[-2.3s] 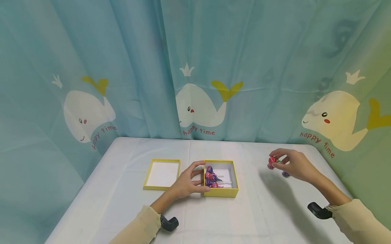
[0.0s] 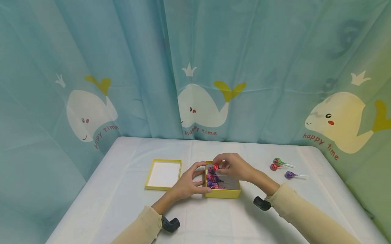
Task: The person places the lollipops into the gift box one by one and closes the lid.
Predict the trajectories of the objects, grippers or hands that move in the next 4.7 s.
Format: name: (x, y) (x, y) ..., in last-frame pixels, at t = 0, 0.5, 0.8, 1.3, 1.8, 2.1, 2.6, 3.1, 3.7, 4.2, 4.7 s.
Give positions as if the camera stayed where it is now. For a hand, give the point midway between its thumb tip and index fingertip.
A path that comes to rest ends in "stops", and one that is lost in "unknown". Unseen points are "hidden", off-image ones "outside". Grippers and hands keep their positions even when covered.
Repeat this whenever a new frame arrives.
right hand: (215, 169) (214, 172) (213, 172) (212, 173) (213, 173) (212, 173) (213, 172) (217, 168) (226, 167) (240, 168) (262, 167)

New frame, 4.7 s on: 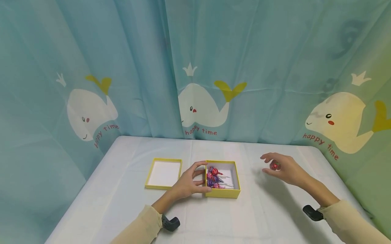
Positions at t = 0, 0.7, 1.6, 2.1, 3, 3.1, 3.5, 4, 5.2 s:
red lollipop: (274, 166) (274, 166) (276, 166) (276, 167) (274, 163) (273, 161) (268, 157) (265, 153) (241, 153)
right hand: (262, 167) (272, 167) (274, 169) (275, 170) (274, 164) (273, 164) (266, 161) (264, 157) (240, 156)

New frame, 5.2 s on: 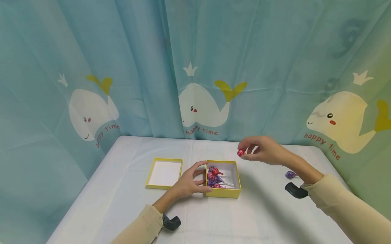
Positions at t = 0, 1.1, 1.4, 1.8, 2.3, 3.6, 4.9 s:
red lollipop: (241, 153) (217, 168) (215, 174) (213, 177) (213, 178) stops
right hand: (240, 156) (216, 171) (214, 176) (211, 180) (211, 182) (212, 182) (239, 167)

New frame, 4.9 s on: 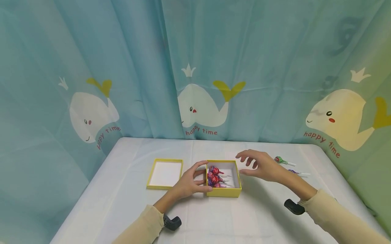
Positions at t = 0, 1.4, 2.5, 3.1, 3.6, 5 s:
green lollipop: (278, 160) (278, 160) (277, 159) (277, 159) (277, 159) (249, 149)
right hand: (238, 166) (274, 160) (278, 161) (278, 161) (277, 162) (250, 151)

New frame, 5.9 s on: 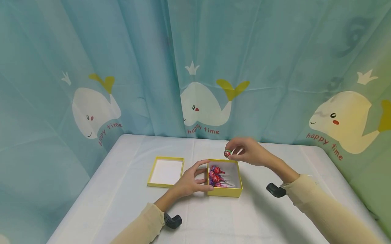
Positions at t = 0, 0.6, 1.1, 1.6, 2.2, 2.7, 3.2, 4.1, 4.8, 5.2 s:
green lollipop: (227, 153) (219, 166) (217, 170) (217, 172) (218, 174) (217, 173) (215, 175) (216, 179) stops
right hand: (228, 156) (219, 168) (217, 173) (217, 175) (217, 176) (216, 176) (214, 178) (216, 182) (229, 166) (252, 164)

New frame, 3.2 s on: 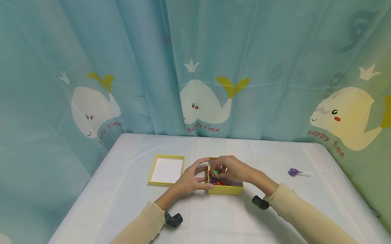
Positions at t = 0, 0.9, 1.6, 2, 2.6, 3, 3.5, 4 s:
right hand: (215, 177) (217, 181) (230, 164) (253, 162) (284, 166) (290, 169) (292, 173) (293, 175)

